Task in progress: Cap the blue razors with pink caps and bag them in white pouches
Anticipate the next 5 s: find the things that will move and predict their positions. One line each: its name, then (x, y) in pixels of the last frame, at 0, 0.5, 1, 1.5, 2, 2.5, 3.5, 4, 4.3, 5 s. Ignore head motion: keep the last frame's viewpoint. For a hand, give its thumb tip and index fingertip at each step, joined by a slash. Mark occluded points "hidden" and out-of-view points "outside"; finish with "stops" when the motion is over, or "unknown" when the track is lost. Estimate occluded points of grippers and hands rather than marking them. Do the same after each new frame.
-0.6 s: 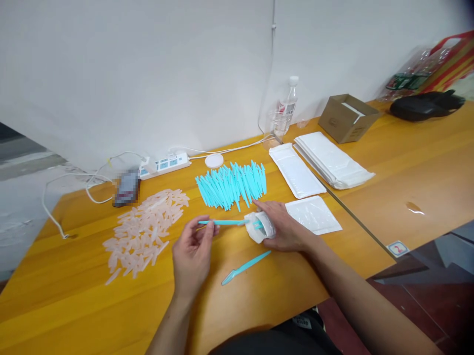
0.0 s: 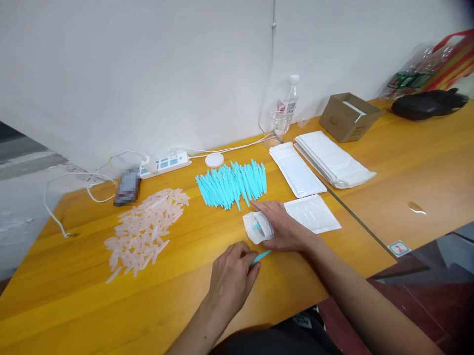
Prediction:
white pouch: (296, 217) (297, 218) (291, 220) (236, 230) (269, 165) (294, 167) stops
blue razor: (257, 259) (235, 230) hidden hidden hidden hidden hidden hidden hidden hidden
blue razor: hidden hidden hidden hidden hidden hidden (221, 229) (221, 222) (222, 215) (220, 224)
translucent pink cap: hidden hidden hidden hidden hidden hidden hidden (251, 254) (236, 247) (206, 231)
left hand: (256, 262)/(257, 259) (222, 226)/(218, 219) (247, 232)/(240, 221) (238, 243)/(216, 204) (241, 242)/(204, 194) (207, 250)/(210, 244) (177, 244)/(182, 238) (211, 251)/(214, 241) (276, 268)/(270, 251) (204, 232)/(206, 232)
right hand: (265, 240)/(250, 204) (266, 240)/(251, 203) (261, 241)/(251, 200) (229, 260)/(258, 195) (286, 194)/(282, 175) (242, 194)/(249, 194) (236, 227)/(243, 231) (234, 219)/(242, 225) (235, 215)/(241, 222) (235, 220)/(240, 227)

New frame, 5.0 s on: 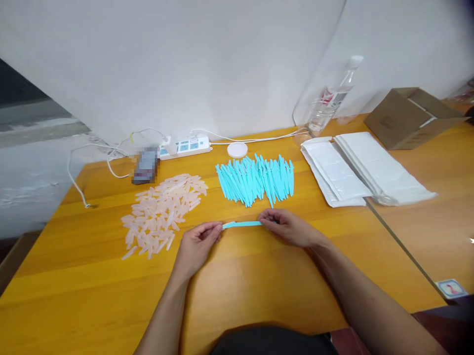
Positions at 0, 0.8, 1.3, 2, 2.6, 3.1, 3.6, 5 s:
blue razor: (246, 224) (252, 234) stops
blue razor: hidden hidden hidden (247, 221) (248, 223) (247, 224) (251, 232) (251, 232)
translucent pink cap: (224, 226) (232, 239) (234, 243) stops
translucent pink cap: hidden hidden hidden hidden (216, 225) (223, 229) (234, 236) (234, 237)
left hand: (224, 227)/(225, 226) (240, 240)/(241, 231) (168, 240)/(169, 234) (184, 239)/(188, 231) (210, 228)/(210, 223) (219, 231)/(221, 234) (234, 250)/(239, 241) (193, 220)/(194, 216)
right hand: (260, 221)/(263, 228) (261, 206)/(266, 211) (249, 188)/(249, 192) (257, 220)/(262, 228) (258, 222)/(262, 230) (257, 224)/(262, 230) (266, 226)/(272, 233) (258, 209)/(250, 205)

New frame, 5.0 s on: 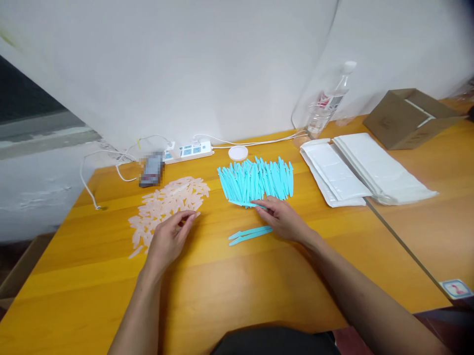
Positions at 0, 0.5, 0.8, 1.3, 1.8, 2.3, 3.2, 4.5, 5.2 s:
blue razor: (248, 205) (247, 217) (246, 218) (248, 221) (253, 241) (258, 248) stops
blue razor: hidden hidden hidden hidden hidden hidden (253, 208) (262, 254) (260, 255)
translucent pink cap: (196, 214) (223, 216) (226, 219) (224, 224) (239, 247) stops
translucent pink cap: hidden hidden hidden hidden hidden hidden (219, 211) (244, 263) (238, 257)
left hand: (195, 219)/(197, 216) (220, 222)/(221, 219) (222, 227)/(226, 222) (220, 233)/(225, 227) (240, 252)/(246, 244) (195, 232)/(196, 223) (221, 215)/(218, 210) (240, 267)/(247, 260) (177, 244)/(181, 238)
right hand: (258, 209)/(250, 205) (256, 217)/(269, 226) (256, 218)/(269, 227) (257, 221)/(272, 229) (260, 237)/(269, 247) (256, 195)/(264, 202) (259, 212)/(254, 210) (263, 207)/(269, 215) (258, 191)/(260, 197)

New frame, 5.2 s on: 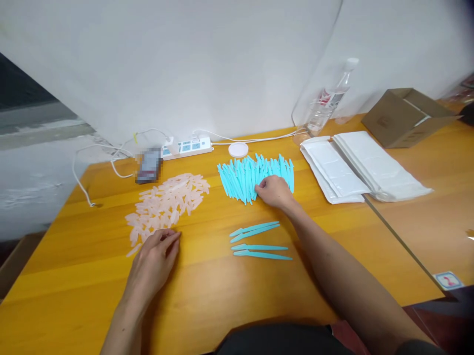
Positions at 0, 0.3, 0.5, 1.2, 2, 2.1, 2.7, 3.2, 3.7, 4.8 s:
blue razor: hidden (259, 176) (254, 191) (250, 214) (268, 269) (267, 260) (260, 248) (267, 243) (259, 250) (259, 250)
blue razor: hidden hidden hidden hidden hidden hidden hidden (260, 186) (256, 188) (255, 238)
translucent pink cap: hidden (174, 234) (174, 232) (222, 211) (252, 263) (251, 257) (242, 257) stops
left hand: (177, 242)/(180, 235) (173, 240)/(176, 235) (173, 240)/(175, 236) (223, 217)/(221, 211) (243, 269)/(251, 262) (245, 263)/(251, 255) (172, 242)/(172, 234) (266, 260)/(270, 234) (193, 232)/(197, 219) (245, 248)/(251, 236)
right hand: (259, 188)/(260, 194) (267, 190)/(266, 190) (268, 201)/(266, 200) (259, 215)/(262, 230) (273, 201)/(288, 214) (272, 195)/(285, 209) (261, 182)/(262, 188) (266, 201)/(267, 206) (263, 197)/(260, 195) (265, 233)/(263, 238)

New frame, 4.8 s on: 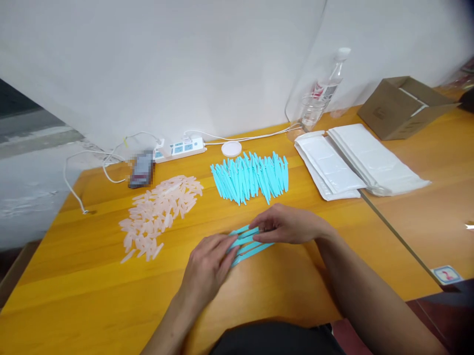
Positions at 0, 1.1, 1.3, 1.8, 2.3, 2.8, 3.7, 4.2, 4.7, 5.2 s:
blue razor: (248, 240) (252, 258) stops
blue razor: hidden (264, 176) (254, 188) (240, 209) (241, 212) (249, 242) (257, 263) stops
blue razor: hidden hidden hidden hidden hidden hidden hidden (278, 176) (239, 209) (239, 211)
translucent pink cap: (234, 244) (228, 264) stops
translucent pink cap: hidden (159, 249) (163, 245) (216, 213) (214, 217) (227, 246) (233, 267) stops
translucent pink cap: hidden hidden hidden hidden hidden hidden hidden hidden (198, 218) (219, 214)
left hand: (238, 250)/(244, 238) (156, 260)/(156, 250) (159, 253)/(161, 248) (212, 215)/(214, 214) (209, 222)/(212, 219) (225, 256)/(231, 244) (155, 250)/(156, 243) (166, 244)/(165, 231) (201, 221)/(200, 209) (215, 216)/(212, 216)
right hand: (257, 236)/(256, 239) (269, 182)/(269, 185) (260, 194)/(259, 194) (248, 211)/(245, 210) (248, 213)/(246, 211) (252, 219)/(255, 220) (272, 182)/(274, 184) (273, 181)/(273, 185) (255, 206)/(260, 211) (254, 206)/(259, 213)

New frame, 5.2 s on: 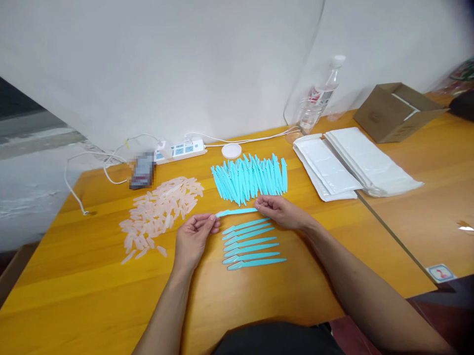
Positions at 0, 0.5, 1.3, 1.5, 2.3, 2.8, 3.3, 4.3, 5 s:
blue razor: (239, 211) (262, 274) (254, 271) stops
blue razor: hidden hidden (278, 177) (279, 174) (243, 214) (243, 212) (245, 212) (241, 222) (267, 292)
translucent pink cap: (220, 214) (239, 278) (230, 277) (230, 277) (230, 277) (230, 277) (230, 277) (230, 277) hidden
translucent pink cap: (162, 251) (162, 251) (173, 247) (188, 238) (218, 221) (212, 223) (218, 224) (223, 228) (243, 284)
left hand: (216, 216)/(213, 217) (237, 279)/(246, 271) (173, 256)/(175, 248) (189, 244)/(190, 238) (215, 230)/(220, 222) (211, 231)/(215, 223) (215, 232)/(219, 225) (224, 235)/(229, 221) (238, 284)/(242, 283)
right hand: (254, 206)/(259, 213) (265, 204)/(274, 211) (273, 185)/(277, 188) (275, 182)/(278, 185) (259, 209)/(258, 217) (262, 208)/(262, 216) (264, 207)/(265, 215) (259, 220)/(259, 227) (263, 202)/(272, 210)

